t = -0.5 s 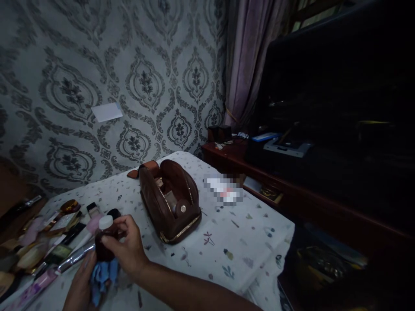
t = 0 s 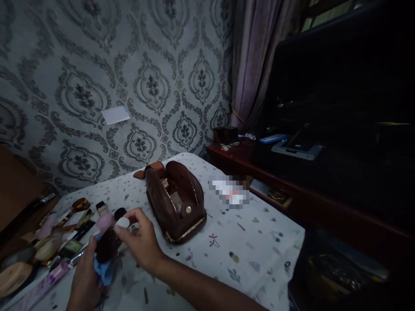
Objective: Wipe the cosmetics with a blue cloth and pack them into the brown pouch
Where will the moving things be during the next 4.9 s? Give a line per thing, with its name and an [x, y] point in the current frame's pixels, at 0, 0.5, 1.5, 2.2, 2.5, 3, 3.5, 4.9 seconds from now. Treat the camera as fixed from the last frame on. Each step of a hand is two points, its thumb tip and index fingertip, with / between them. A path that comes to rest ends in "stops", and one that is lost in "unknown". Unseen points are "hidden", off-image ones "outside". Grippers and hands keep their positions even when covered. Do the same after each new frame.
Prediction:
dark red bottle with white cap: [110, 241] [128, 235] [172, 172] [166, 175] stops
blue cloth: [114, 265] [116, 258] [93, 254] stops
right hand: [115, 230]/[121, 221] [131, 231]/[129, 226] [173, 168]/[172, 164] [164, 176]/[165, 170] [163, 175]/[163, 170] [168, 172]/[165, 168] [166, 174]/[164, 166] [164, 178]/[167, 174]

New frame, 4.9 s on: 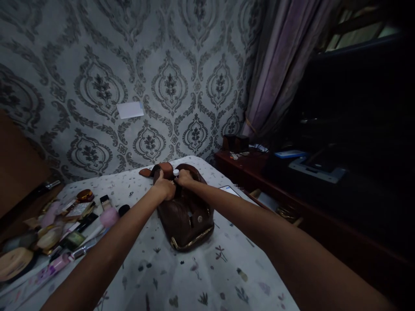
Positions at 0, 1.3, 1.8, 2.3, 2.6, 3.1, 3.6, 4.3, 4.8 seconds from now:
blue cloth: [101, 253] [101, 253] [101, 253] [101, 253] [101, 253] [101, 253] [101, 253] [121, 262] [117, 251]
round pink jar: [109, 217] [109, 217] [109, 217] [109, 217] [107, 211] [112, 217] [130, 230] [132, 234] [134, 231]
left hand: [172, 192]/[175, 192] [152, 219]/[161, 211] [118, 253]/[128, 249] [115, 234]/[123, 225] [117, 215]/[110, 205] [104, 217]/[110, 208] [120, 220]/[126, 215] [123, 237]/[126, 226] [117, 247]/[119, 236]

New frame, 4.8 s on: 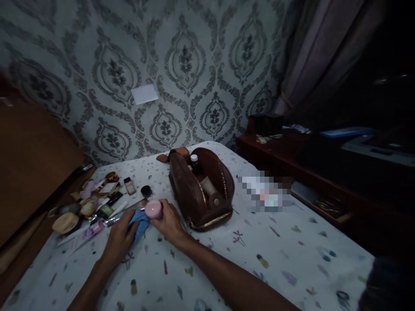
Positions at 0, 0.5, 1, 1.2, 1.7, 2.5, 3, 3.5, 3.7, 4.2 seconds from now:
blue cloth: [139, 224] [141, 225] [115, 176] [116, 177] [118, 180] [120, 183] [117, 191] [121, 207] [120, 208] [113, 212]
round pink jar: [154, 210] [158, 203] stops
red jar with gold lid: [112, 178] [112, 178] hidden hidden hidden [119, 181] [125, 186] [134, 195] [134, 197] [150, 220]
left hand: [139, 221]/[141, 213] [143, 226]/[150, 219] [123, 175]/[122, 175] [122, 171]/[118, 167] [124, 173]/[119, 170] [125, 173]/[121, 171] [120, 185]/[126, 186] [128, 198]/[135, 188] [128, 199]/[137, 188] [138, 215]/[149, 211]
right hand: [154, 220]/[156, 206] [161, 211]/[160, 193] [159, 209]/[158, 196] [159, 209]/[158, 197] [158, 210]/[157, 199] [159, 210]/[156, 198] [161, 211]/[157, 198] [160, 212]/[156, 199] [161, 212]/[157, 198] [163, 215]/[154, 200]

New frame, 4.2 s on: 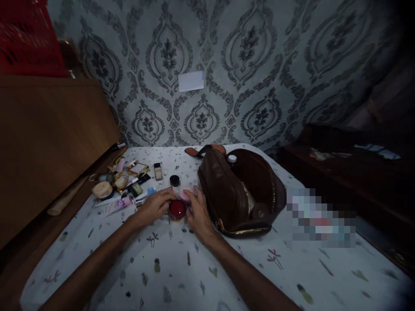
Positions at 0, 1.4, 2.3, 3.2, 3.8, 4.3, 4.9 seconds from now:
blue cloth: [150, 193] [163, 218] [162, 213] [153, 226] [165, 214] [159, 212] [160, 211]
red jar with gold lid: [177, 209] [171, 220] [168, 215] [162, 222] [175, 214] [169, 216] [166, 213]
left hand: [167, 201]/[178, 200] [165, 201]/[167, 207] [170, 219]/[170, 202] [161, 200]/[165, 210] [171, 217]/[172, 203] [162, 208]/[167, 203] [170, 219]/[170, 201]
right hand: [189, 207]/[183, 191] [165, 227]/[167, 208] [170, 215]/[170, 206] [164, 230]/[166, 210] [170, 222]/[174, 205] [168, 219]/[172, 203] [174, 209]/[169, 204]

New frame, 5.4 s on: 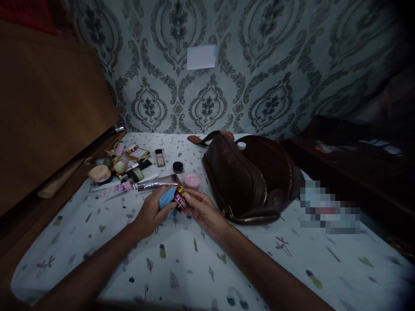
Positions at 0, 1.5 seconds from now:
blue cloth: [167, 197] [162, 212]
left hand: [175, 202]/[178, 190] [174, 216]/[178, 198]
right hand: [184, 194]/[179, 191] [173, 215]/[178, 190]

